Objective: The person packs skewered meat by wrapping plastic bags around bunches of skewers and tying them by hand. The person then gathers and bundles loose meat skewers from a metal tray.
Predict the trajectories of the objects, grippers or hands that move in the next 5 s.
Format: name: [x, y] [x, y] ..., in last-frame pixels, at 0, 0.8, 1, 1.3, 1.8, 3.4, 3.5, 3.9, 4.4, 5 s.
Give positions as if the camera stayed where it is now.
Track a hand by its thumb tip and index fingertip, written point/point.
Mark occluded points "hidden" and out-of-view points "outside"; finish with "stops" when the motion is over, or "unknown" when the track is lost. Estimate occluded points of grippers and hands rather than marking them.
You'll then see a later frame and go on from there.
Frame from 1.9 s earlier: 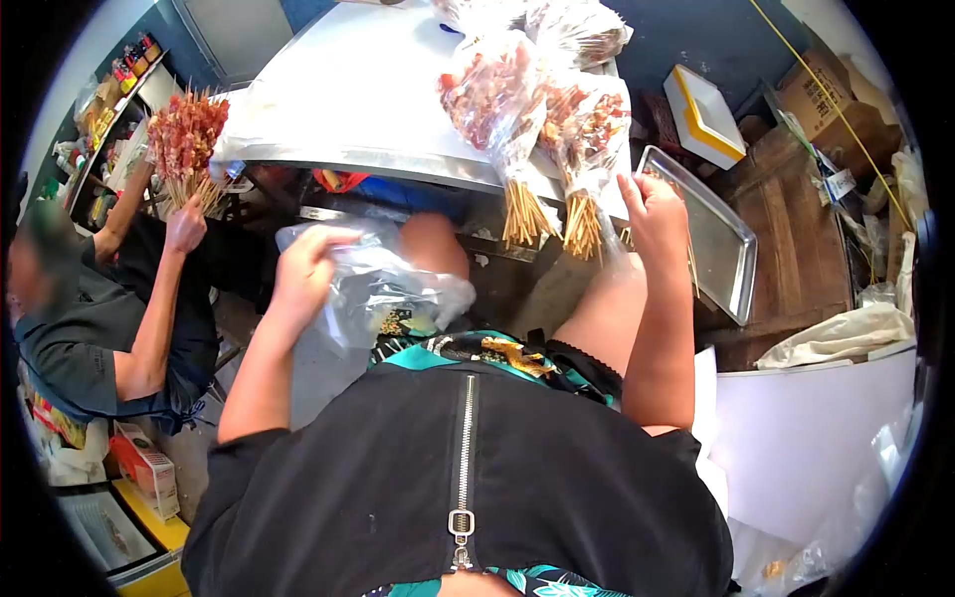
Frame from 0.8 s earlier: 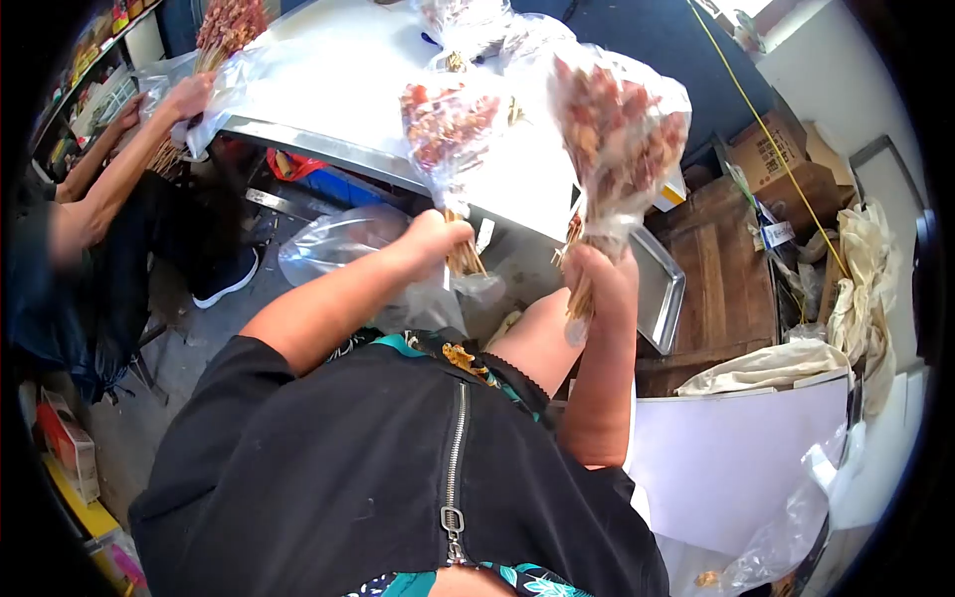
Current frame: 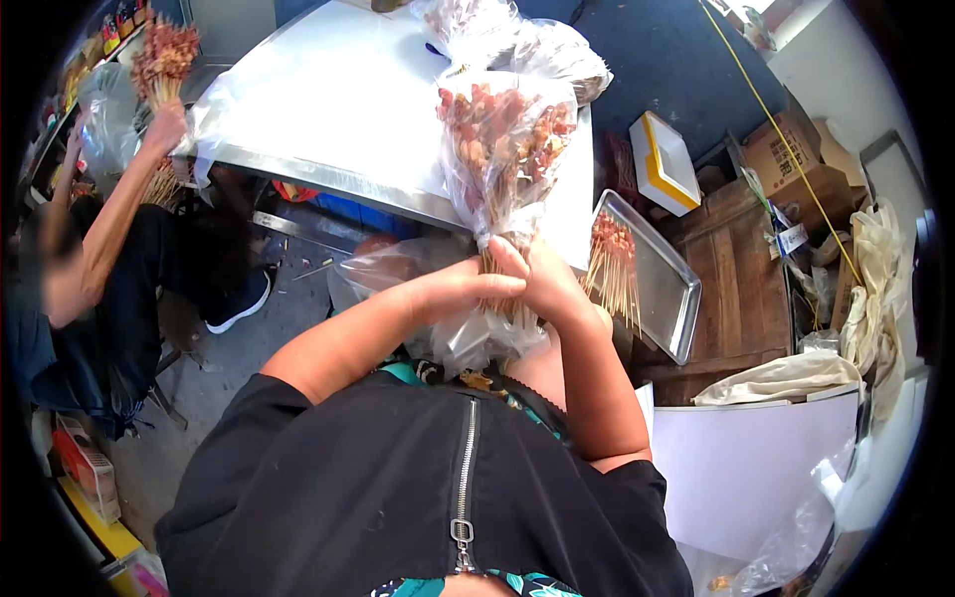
bagged bunch of meat skewers: [507, 164] [510, 192] [501, 207] [495, 210] [489, 213] [754, 282] [755, 286] [677, 234] [432, 210] [485, 227]
clear plastic bag: [433, 298] [403, 325] [403, 309] [416, 270] [421, 275] outside [471, 13] [396, 76] [448, 50] [646, 99]
left hand: [517, 284]/[528, 273] [462, 262]/[442, 232] [486, 286]/[466, 235] [499, 293]/[509, 237] [505, 284]/[510, 249] outside [422, 88]/[412, 88] outside outside [371, 136]/[454, 107]
right hand: [498, 243]/[504, 232] [479, 285]/[466, 283] [468, 308]/[468, 277] [473, 322]/[518, 258] [483, 317]/[513, 255] [607, 365]/[660, 335] [617, 365]/[674, 336] [561, 341]/[613, 299] [438, 331]/[501, 263] [478, 336]/[537, 279]

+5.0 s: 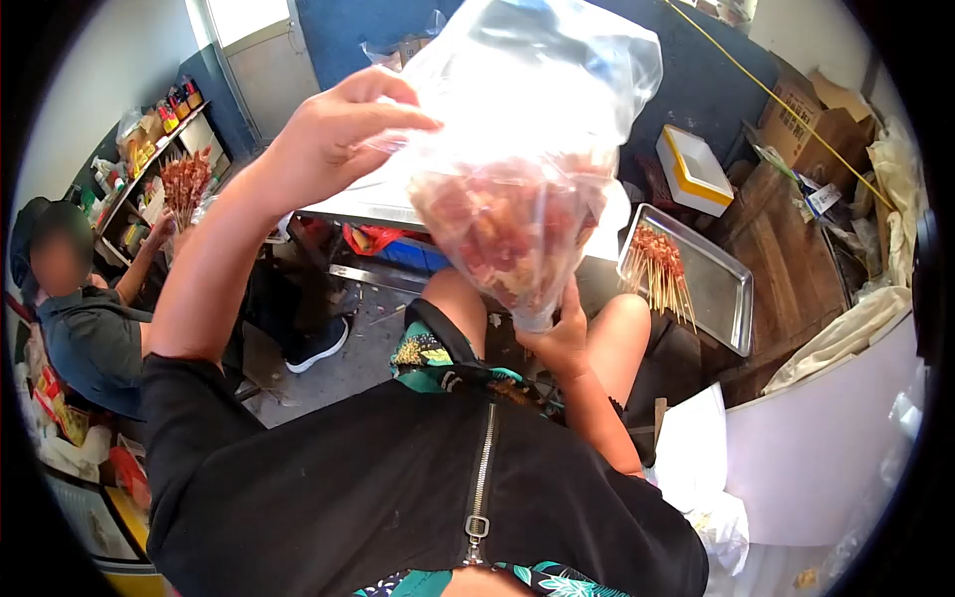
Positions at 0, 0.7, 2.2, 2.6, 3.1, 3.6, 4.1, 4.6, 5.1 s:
bagged bunch of meat skewers: [510, 227] [586, 200] [558, 254] [561, 248] [543, 252] [552, 271] [536, 212] [568, 211] [564, 224]
clear plastic bag: [530, 82] [553, 65] [578, 182] [572, 177] [539, 173] [503, 142] [502, 176] [521, 168] [478, 231]
left hand: [398, 142]/[431, 117] [406, 104]/[420, 95] [501, 191]/[505, 167] [506, 183]/[506, 183] [457, 189]/[466, 189] [505, 231]/[517, 221] [526, 288]/[550, 283] [409, 207]/[417, 196] [429, 357]/[416, 350]
right hand: [519, 316]/[559, 262] [530, 322]/[553, 284] [544, 337]/[571, 298] [544, 341]/[570, 300] [536, 348]/[561, 303] [527, 342]/[554, 295] [528, 342]/[554, 295] [536, 326]/[554, 291] [555, 311]/[561, 283]

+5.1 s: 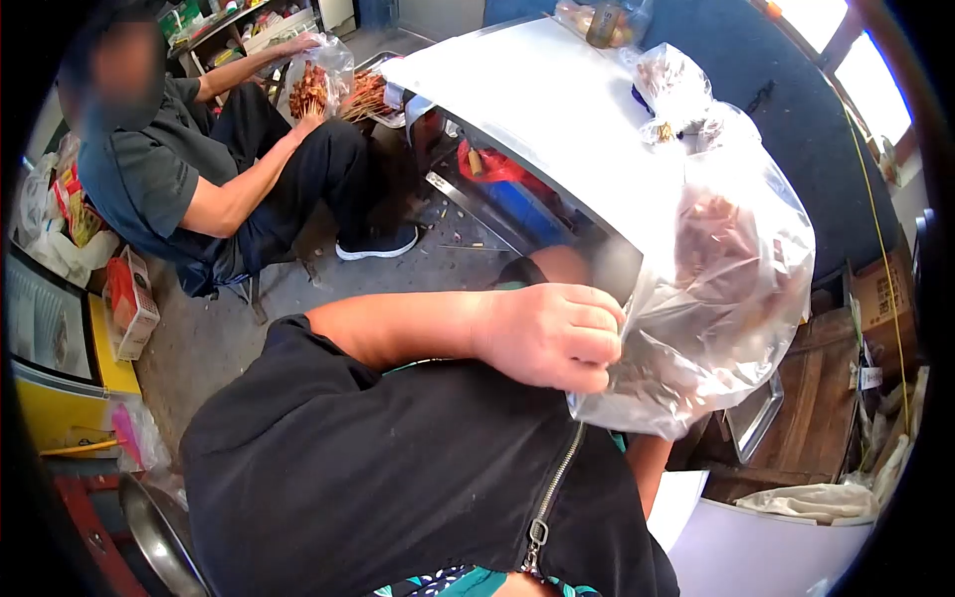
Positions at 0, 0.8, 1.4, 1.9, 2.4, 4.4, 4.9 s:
bagged bunch of meat skewers: [713, 284] [741, 224] [670, 217] [671, 219] [688, 227] [676, 264] [686, 231]
clear plastic bag: [709, 284] [746, 239] [675, 208] [673, 212] [691, 232] [686, 243] [688, 225]
left hand: [588, 369]/[582, 358] [648, 296]/[665, 284] [639, 307]/[666, 288] [599, 248]/[603, 259] [671, 265]/[683, 286] [600, 331]/[624, 309] [639, 280]/[630, 284]
right hand: [664, 355]/[679, 332] [670, 307]/[682, 285] [658, 280]/[688, 263] [655, 289]/[670, 270] [643, 331]/[681, 295] [652, 297]/[651, 284] [666, 291]/[676, 299]

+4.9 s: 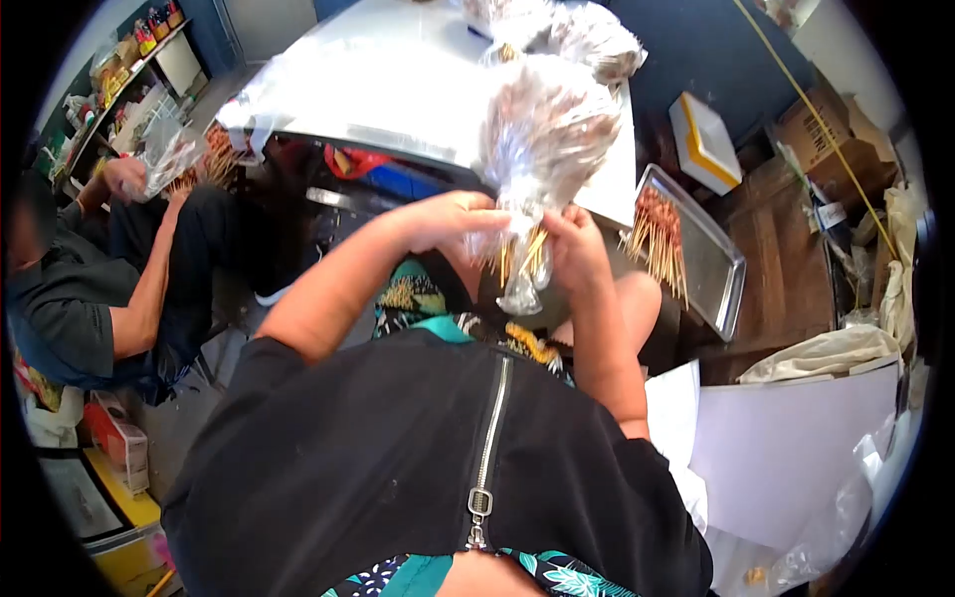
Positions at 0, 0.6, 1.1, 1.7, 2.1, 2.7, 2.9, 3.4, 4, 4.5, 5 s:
bagged bunch of meat skewers: [545, 142] [536, 141] [530, 151] [530, 136] [523, 147] [521, 157] [526, 148] [530, 151] [529, 141] [533, 139] [530, 147]
clear plastic bag: [545, 134] [535, 134] [534, 143] [534, 130] [523, 139] [522, 149] [526, 141] stops
left hand: [507, 214]/[507, 220] [440, 106]/[442, 135] [537, 94]/[529, 86] [563, 244]/[568, 206] [518, 217]/[526, 222] [520, 217]/[524, 218] [519, 221]/[525, 221] [529, 232]/[532, 223] [534, 237]/[534, 211] [531, 236]/[537, 212] [534, 225]/[538, 228]
right hand: [550, 211]/[565, 214] [538, 202]/[557, 218] [493, 219]/[492, 212] [533, 199]/[518, 204] [526, 202]/[513, 217] [533, 231]/[520, 216] [525, 228]/[519, 222] [527, 232]/[529, 227] [535, 223]/[534, 213] [525, 236]/[519, 229] [553, 249]/[549, 247]

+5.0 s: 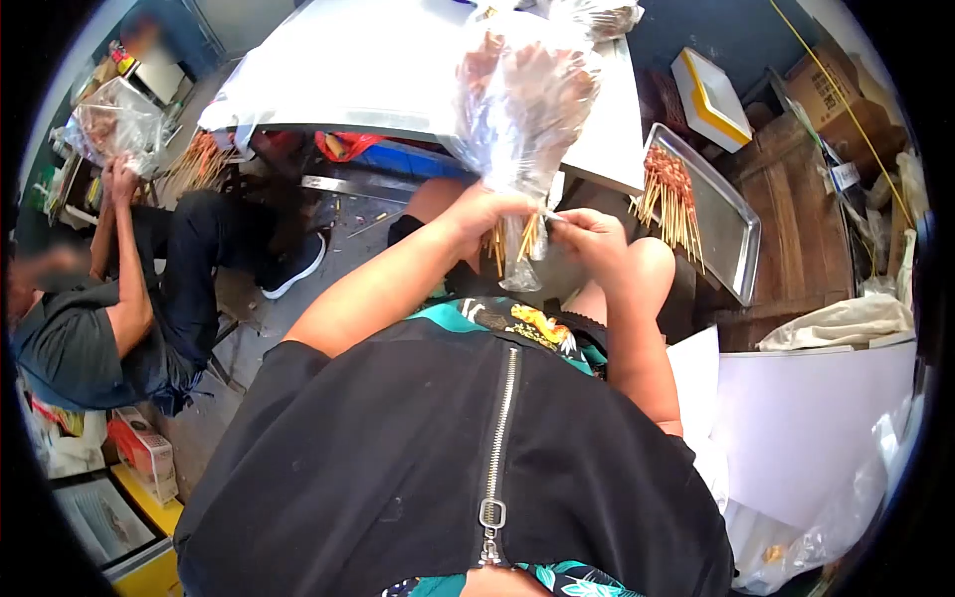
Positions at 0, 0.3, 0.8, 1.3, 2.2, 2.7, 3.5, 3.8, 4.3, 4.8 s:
bagged bunch of meat skewers: [525, 112] [521, 112] [522, 109] [512, 101] [411, 41] [416, 44] [453, 43] stops
clear plastic bag: [525, 101] [521, 104] [521, 101] [511, 93] [412, 35] [412, 38] [442, 42] stops
left hand: [534, 198]/[539, 201] [531, 212]/[546, 210] [546, 224]/[555, 203] [519, 201]/[537, 203] [403, 94]/[413, 97] [418, 99]/[389, 67] [681, 206]/[670, 182] [657, 209]/[648, 182] [671, 205]/[662, 190] [718, 188]/[716, 179]
right hand: [557, 221]/[553, 219] [550, 195]/[556, 224] [574, 183]/[567, 203] [551, 168]/[550, 190] [402, 107]/[412, 115] [792, 448]/[793, 438] [714, 207]/[717, 221] [699, 218]/[706, 225] [678, 210]/[673, 215] [661, 206]/[697, 206]

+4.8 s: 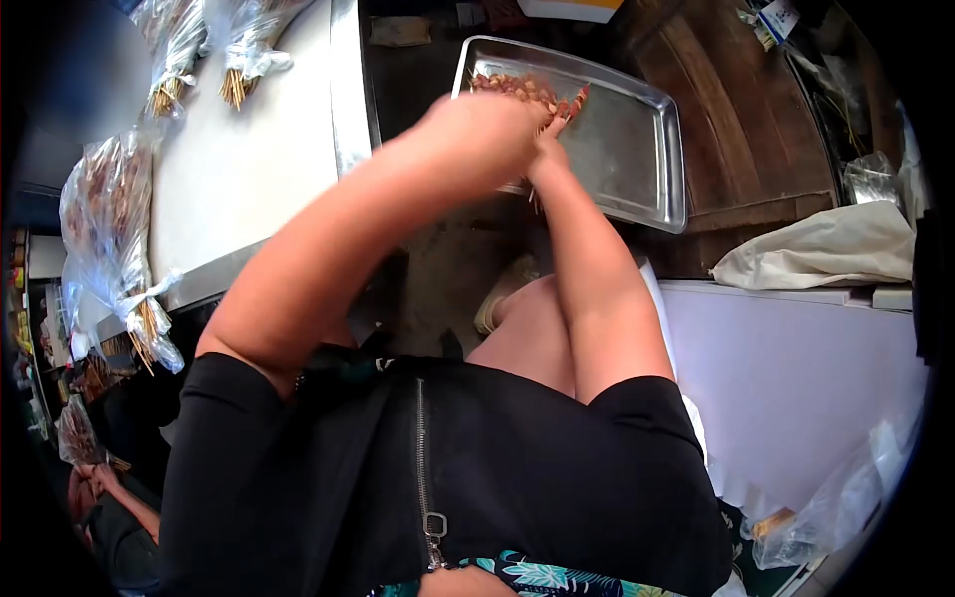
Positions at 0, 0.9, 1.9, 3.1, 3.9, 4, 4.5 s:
bunch of unwrapped meat skewers: [522, 97] [616, 102] [604, 102] [596, 46] [538, 135] stops
left hand: [534, 145]/[532, 121] [449, 77]/[459, 62] [457, 77]/[466, 67] [461, 77]/[464, 65] stops
right hand: [507, 154]/[565, 124] [641, 66]/[643, 68] [630, 61]/[634, 63] [549, 89]/[557, 94] [532, 161]/[542, 195] [547, 155]/[551, 183] [580, 161]/[575, 165]

